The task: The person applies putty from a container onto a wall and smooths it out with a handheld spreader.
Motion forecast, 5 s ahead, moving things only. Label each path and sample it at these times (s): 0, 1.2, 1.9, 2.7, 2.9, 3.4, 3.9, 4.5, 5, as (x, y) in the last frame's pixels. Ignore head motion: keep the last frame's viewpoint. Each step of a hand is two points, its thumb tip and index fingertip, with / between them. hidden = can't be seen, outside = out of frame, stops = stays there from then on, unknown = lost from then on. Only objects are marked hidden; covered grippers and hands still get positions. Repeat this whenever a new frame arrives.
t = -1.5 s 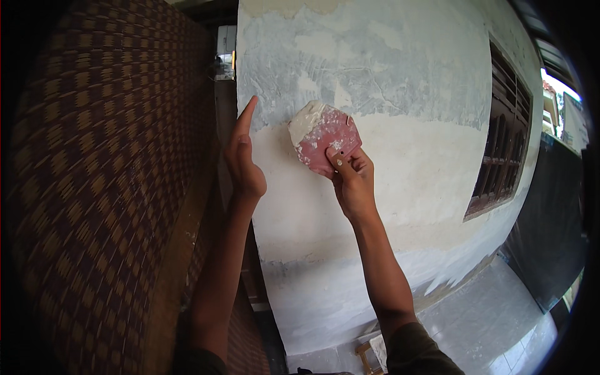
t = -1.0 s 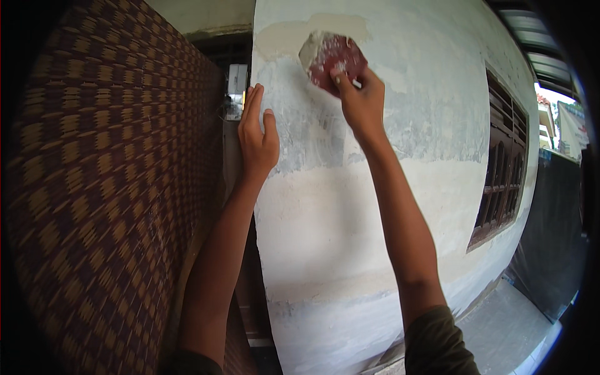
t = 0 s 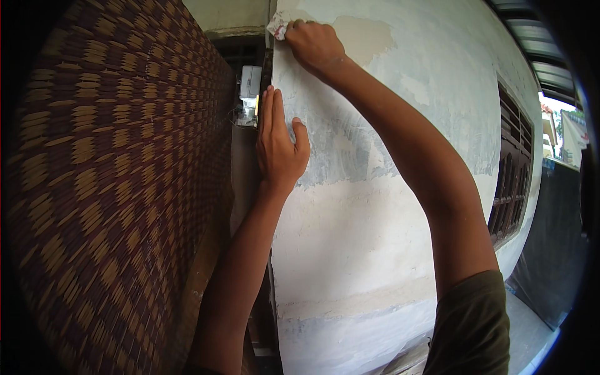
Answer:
red plastic putty spreader: (279, 27) hidden (286, 20) (253, 79) (271, 22) (278, 21) (275, 24) (276, 17) (277, 12)
right hand: (292, 36)/(293, 36) (304, 10)/(303, 10) (296, 28)/(300, 27) (270, 93)/(270, 92) (285, 42)/(284, 43) (292, 34)/(294, 35) (287, 34)/(290, 37) (292, 11)/(297, 14) (288, 24)/(285, 22)

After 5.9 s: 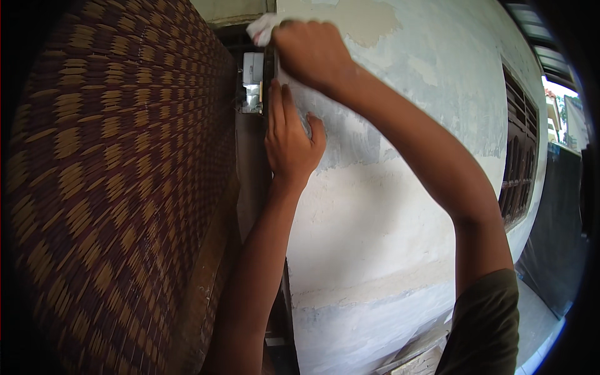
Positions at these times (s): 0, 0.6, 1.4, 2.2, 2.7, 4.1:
red plastic putty spreader: (263, 30) (283, 9) (261, 58) outside outside (266, 29)
right hand: (284, 53)/(282, 52) (296, 25)/(297, 25) (282, 69)/(280, 66) (303, 8)/(304, 9) (289, 18)/(291, 18) (280, 43)/(280, 42)

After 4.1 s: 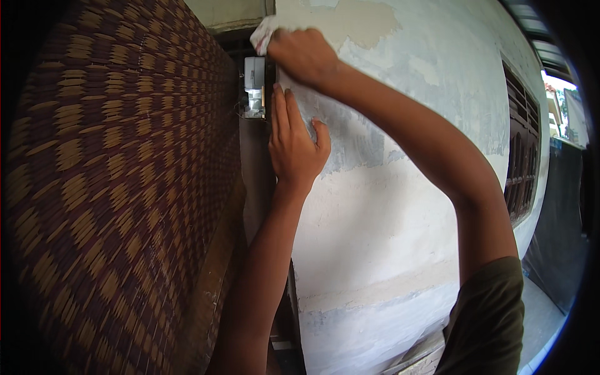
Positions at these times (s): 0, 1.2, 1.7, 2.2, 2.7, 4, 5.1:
red plastic putty spreader: (264, 35) (418, 141) (490, 238) (499, 280) (478, 326) outside (420, 374)
left hand: (311, 120)/(287, 92) (337, 139)/(318, 109) (455, 226)/(449, 203) (479, 270)/(476, 256) (461, 313)/(460, 304) (399, 366)/(398, 364) (402, 366)/(401, 365)
right hand: (279, 48)/(279, 47) (428, 148)/(413, 147) (494, 241)/(488, 239) (501, 283)/(497, 281) (480, 326)/(477, 326) outside (420, 374)/(420, 374)

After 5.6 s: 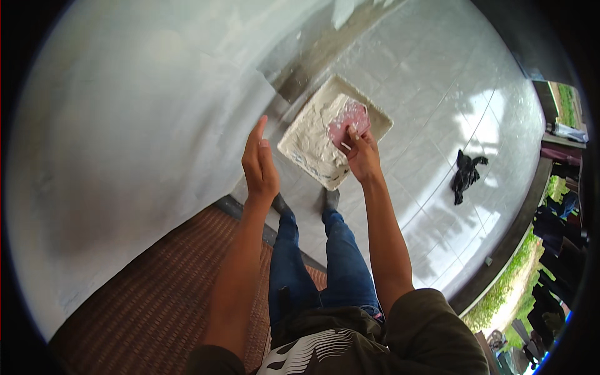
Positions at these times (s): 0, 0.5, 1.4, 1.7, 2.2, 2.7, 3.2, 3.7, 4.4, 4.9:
red plastic putty spreader: (347, 121) (355, 66) hidden hidden hidden hidden hidden hidden hidden hidden
left hand: (260, 140)/(265, 119) (108, 208)/(105, 123) unknown
right hand: (352, 129)/(348, 120) (387, 88)/(362, 60) unknown

